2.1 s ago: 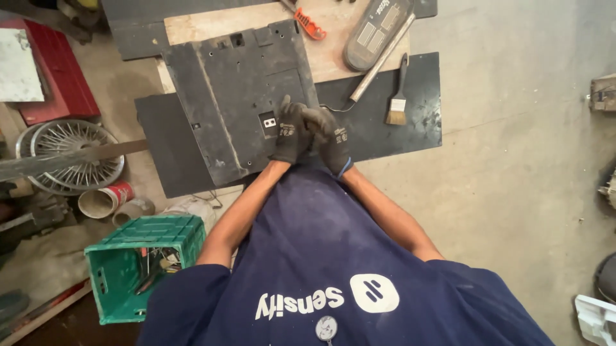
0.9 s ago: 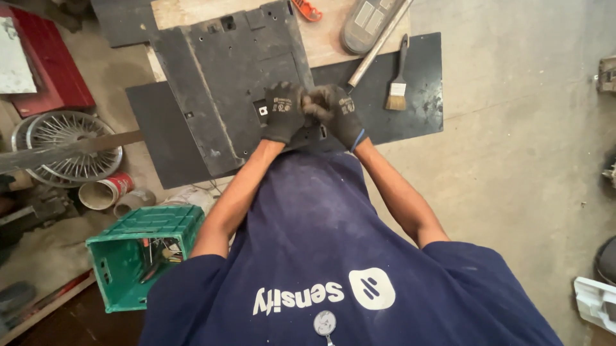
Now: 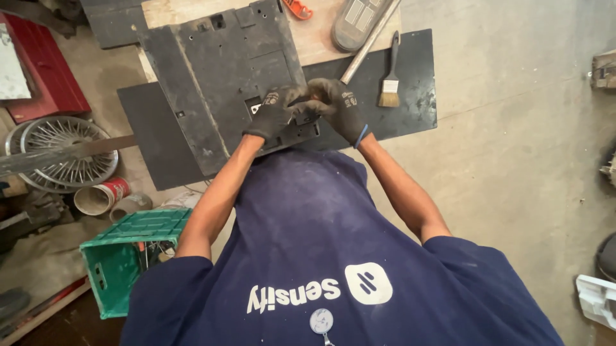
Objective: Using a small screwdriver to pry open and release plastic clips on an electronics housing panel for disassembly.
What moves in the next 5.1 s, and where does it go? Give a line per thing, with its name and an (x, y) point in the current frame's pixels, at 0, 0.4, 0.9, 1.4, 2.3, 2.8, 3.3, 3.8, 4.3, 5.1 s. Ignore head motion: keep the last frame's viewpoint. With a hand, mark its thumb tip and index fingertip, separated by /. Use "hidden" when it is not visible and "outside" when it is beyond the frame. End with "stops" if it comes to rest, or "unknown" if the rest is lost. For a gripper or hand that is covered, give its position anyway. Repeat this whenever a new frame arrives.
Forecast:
small red-handled screwdriver: (312, 96) (328, 109) (327, 110) (317, 117) (309, 121) (311, 123) (313, 124) hidden hidden hidden
left hand: (307, 106)/(310, 96) (303, 103)/(290, 86) (308, 130)/(297, 117) (303, 129)/(298, 112) (304, 131)/(298, 110) (319, 131)/(314, 107) (318, 130)/(307, 116) (315, 131)/(302, 116) (312, 127)/(300, 121) (318, 125)/(305, 117)
right hand: (302, 102)/(306, 89) (328, 104)/(334, 96) (322, 112)/(328, 104) (308, 119)/(313, 106) (299, 126)/(305, 111) (302, 125)/(304, 117) (301, 132)/(304, 116) (298, 132)/(297, 117) (305, 131)/(305, 113) (308, 124)/(307, 111)

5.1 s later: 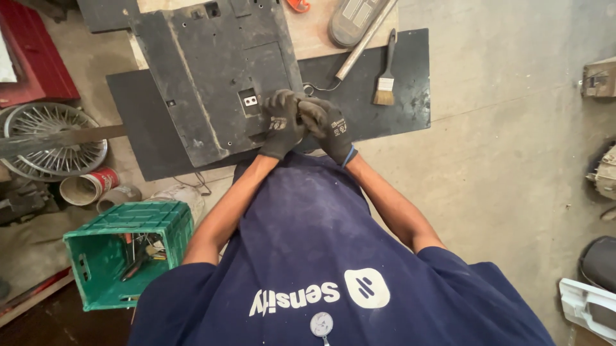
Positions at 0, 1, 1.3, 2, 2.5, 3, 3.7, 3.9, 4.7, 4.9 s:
small red-handled screwdriver: hidden hidden hidden (305, 115) (233, 76) (235, 74) (235, 74) (232, 69) (306, 92) (305, 92)
left hand: (309, 116)/(296, 107) (310, 118)/(298, 107) (310, 120)/(296, 108) (316, 109)/(306, 101) (248, 75)/(217, 80) (278, 102)/(270, 96) (259, 86)/(229, 72) (239, 74)/(231, 72) (300, 95)/(296, 84) (300, 95)/(298, 91)
right hand: (299, 113)/(298, 100) (300, 114)/(299, 97) (300, 114)/(301, 101) (312, 109)/(303, 83) (304, 121)/(306, 85) (301, 118)/(296, 90) (311, 117)/(315, 82) (319, 100)/(322, 84) (292, 95)/(289, 96) (289, 96)/(285, 96)

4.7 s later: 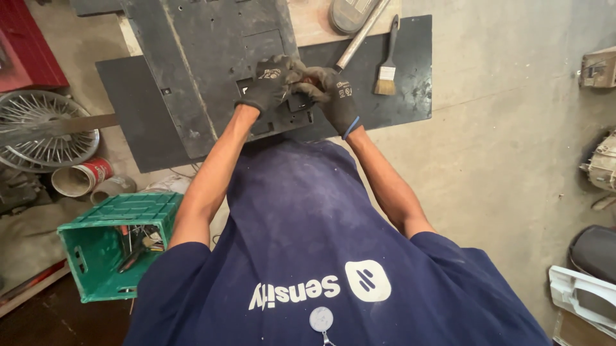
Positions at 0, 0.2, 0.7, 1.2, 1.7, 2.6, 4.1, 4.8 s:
left hand: (301, 84)/(296, 72) (300, 84)/(298, 80) (300, 78)/(299, 72) (294, 83)/(297, 62) (315, 91)/(307, 77) (307, 117)/(297, 82) (303, 107)/(294, 85) (301, 107)/(293, 85)
right hand: (294, 84)/(291, 85) (291, 85)/(287, 85) (299, 88)/(302, 88) (305, 86)/(296, 86) (301, 90)/(309, 76) (310, 88)/(314, 79) (303, 90)/(314, 99) (305, 89)/(305, 88)

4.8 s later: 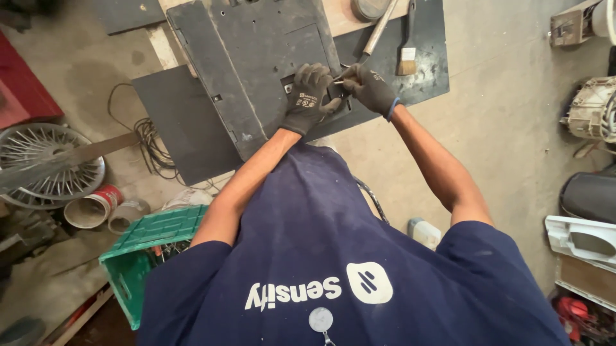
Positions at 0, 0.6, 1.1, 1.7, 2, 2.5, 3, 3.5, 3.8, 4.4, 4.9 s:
small red-handled screwdriver: (343, 82) (343, 79) (368, 74) (357, 89) (357, 88) (376, 75) (374, 80) (370, 78) (361, 77) (348, 79) (335, 84)
left hand: (339, 100)/(330, 80) (339, 101)/(328, 79) (338, 101)/(327, 79) (340, 104)/(327, 78) (339, 103)/(327, 77) (338, 106)/(339, 91) (330, 87)/(322, 89) (332, 86)/(328, 81) (334, 100)/(321, 80) (331, 103)/(322, 84) (329, 90)/(324, 82)
right hand: (346, 82)/(345, 81) (346, 79)/(344, 74) (368, 74)/(370, 74) (348, 89)/(350, 84) (349, 84)/(348, 90) (375, 70)/(373, 76) (372, 75)/(369, 80) (369, 73)/(365, 76) (358, 78)/(356, 71) (343, 80)/(344, 71) (333, 87)/(333, 73)

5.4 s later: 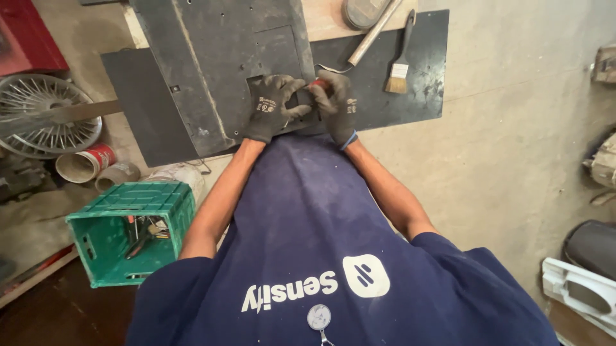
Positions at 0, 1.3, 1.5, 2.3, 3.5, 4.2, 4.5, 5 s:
small red-handled screwdriver: (317, 85) hidden hidden (318, 90) (318, 98) (313, 93) (311, 91) (309, 96)
left hand: (309, 109)/(304, 86) (303, 96)/(299, 86) (306, 94)/(298, 86) (309, 111)/(305, 86) (302, 112)/(302, 90) (309, 96)/(304, 84) stops
right hand: (311, 86)/(317, 74) (303, 102)/(305, 92) (300, 100)/(301, 84) (319, 91)/(322, 77) (308, 98)/(309, 91) (302, 98)/(298, 88) (302, 97)/(314, 73) (296, 107)/(302, 85)

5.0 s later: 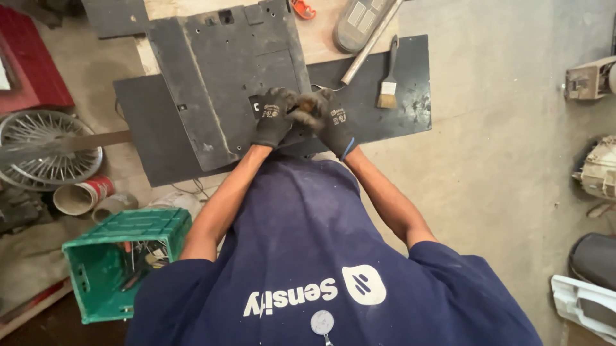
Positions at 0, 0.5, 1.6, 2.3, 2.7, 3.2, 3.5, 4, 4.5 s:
small red-handled screwdriver: (305, 106) hidden (321, 99) (311, 103) (312, 103) (315, 103) (310, 101) (312, 99) hidden
right hand: (294, 116)/(298, 96) (296, 112)/(297, 100) (325, 99)/(325, 91) (314, 102)/(314, 98) (314, 101)/(313, 96) (319, 99)/(321, 94) (313, 102)/(314, 97) (308, 97)/(313, 93) (307, 107)/(300, 100)

